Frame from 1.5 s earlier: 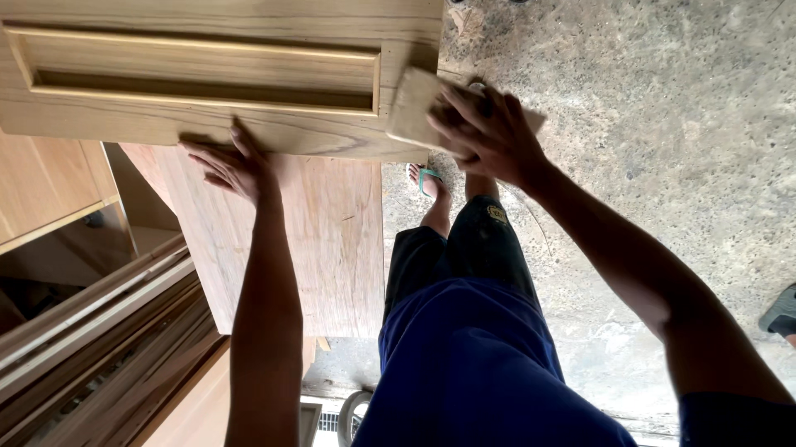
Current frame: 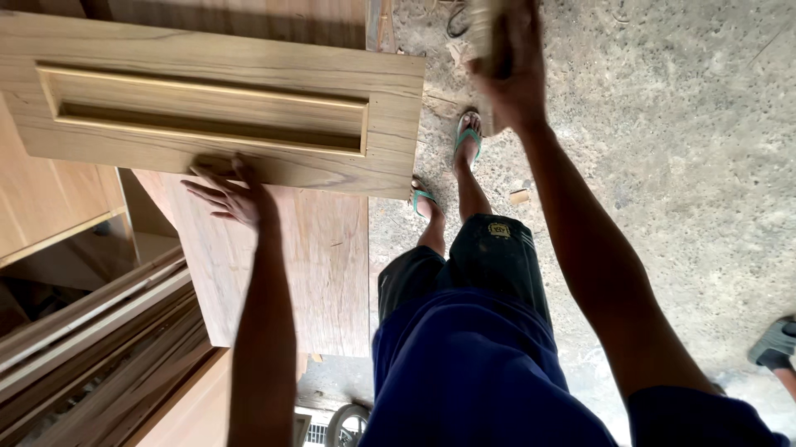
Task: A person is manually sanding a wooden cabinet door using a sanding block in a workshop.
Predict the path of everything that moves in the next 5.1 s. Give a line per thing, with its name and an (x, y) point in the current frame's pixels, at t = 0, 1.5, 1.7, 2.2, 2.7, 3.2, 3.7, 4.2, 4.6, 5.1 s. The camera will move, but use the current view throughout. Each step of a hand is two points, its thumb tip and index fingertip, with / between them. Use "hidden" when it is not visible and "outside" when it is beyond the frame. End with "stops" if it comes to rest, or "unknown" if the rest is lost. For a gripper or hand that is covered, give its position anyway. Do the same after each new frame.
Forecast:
wooden cabinet door: (209, 109) (247, 135) stops
sanding block: (490, 50) (474, 100) (565, 126) (521, 96) (502, 93) (505, 114) (506, 130) (502, 143) (481, 158) (492, 97)
left hand: (240, 157)/(197, 166) (278, 148)/(230, 177) (267, 155)/(224, 182) (269, 153)/(227, 180) (281, 149)/(241, 179) (277, 154)/(236, 182) (274, 155)/(233, 182) (273, 156)/(228, 184) (273, 158)/(229, 183) (269, 159)/(227, 176)
right hand: (467, 69)/(484, 9) (472, 120)/(467, 78) (551, 141)/(550, 96) (512, 109)/(505, 68) (489, 99)/(481, 66) (488, 118)/(475, 90) (491, 133)/(475, 97) (484, 145)/(474, 108) (453, 185)/(462, 139) (484, 98)/(483, 55)

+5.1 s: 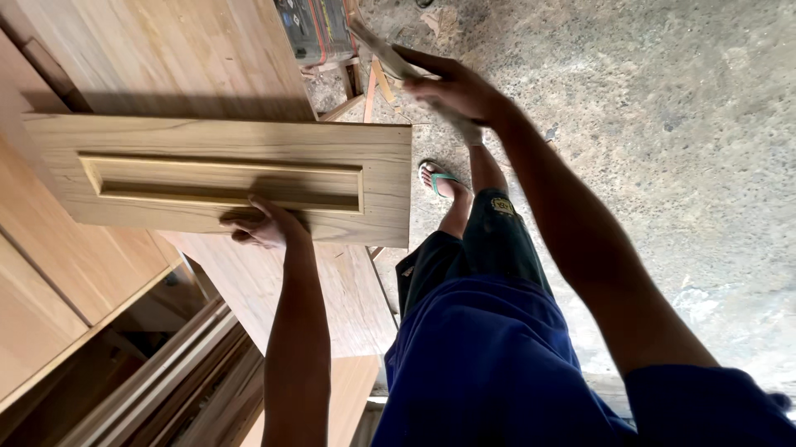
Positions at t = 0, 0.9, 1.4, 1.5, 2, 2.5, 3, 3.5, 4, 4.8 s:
wooden cabinet door: (226, 183) (220, 188) (238, 103) (237, 99) (243, 93) (252, 89) (250, 89) (251, 93) (250, 90) (238, 101)
sanding block: (417, 82) (586, 183) (515, 149) (495, 112) (431, 139) (434, 89) (428, 103) (454, 55) (445, 84) (473, 90)
left hand: (250, 199)/(222, 223) (329, 251)/(311, 198) (358, 132)/(315, 83) (356, 133)/(313, 82) (281, 154)/(214, 144) (285, 150)/(220, 138) stops
right hand: (406, 86)/(394, 41) (573, 171)/(577, 161) (513, 136)/(526, 116) (496, 103)/(511, 76) (423, 132)/(459, 93) (428, 92)/(482, 65) (419, 105)/(470, 76) (441, 73)/(448, 21) (435, 90)/(480, 58) (459, 102)/(494, 62)

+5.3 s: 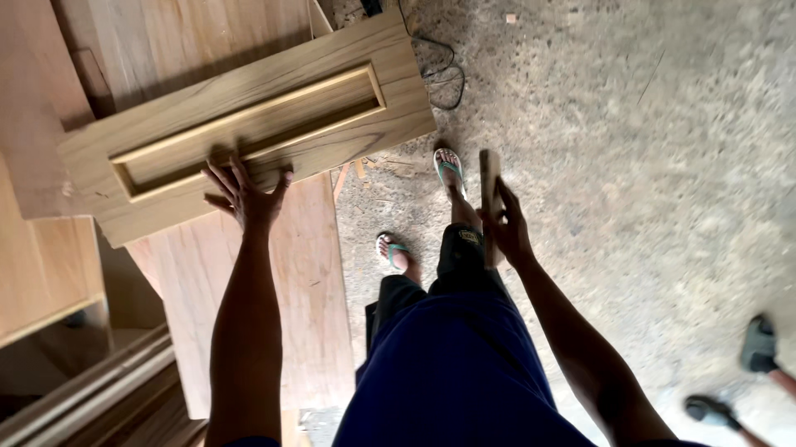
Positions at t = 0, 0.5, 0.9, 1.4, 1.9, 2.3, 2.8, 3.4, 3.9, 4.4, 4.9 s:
wooden cabinet door: (251, 130) (239, 133) (265, 132) (269, 130) (258, 131) (257, 131) (245, 138) (233, 138) (231, 144) (223, 154) (54, 149)
sanding block: (490, 207) (446, 50) (439, 47) outside (442, 103) (439, 105) (444, 131) outside outside stops
left hand: (290, 175)/(232, 153) (285, 177)/(213, 182) (286, 171)/(211, 185) (291, 168)/(211, 183) (296, 168)/(218, 185) (297, 164)/(220, 182) (296, 175)/(217, 183) (291, 179)/(218, 176) (289, 165)/(260, 193) (229, 154)/(258, 190) (36, 162)/(113, 128)
right hand: (477, 211)/(495, 178) (453, 86)/(425, 58) (451, 85)/(418, 56) (433, 34)/outside (432, 90)/(430, 74) (433, 75)/(426, 97) (417, 99)/(425, 105) (269, 10)/outside (254, 97)/(236, 53) (237, 101)/(216, 58) (187, 136)/(164, 117)

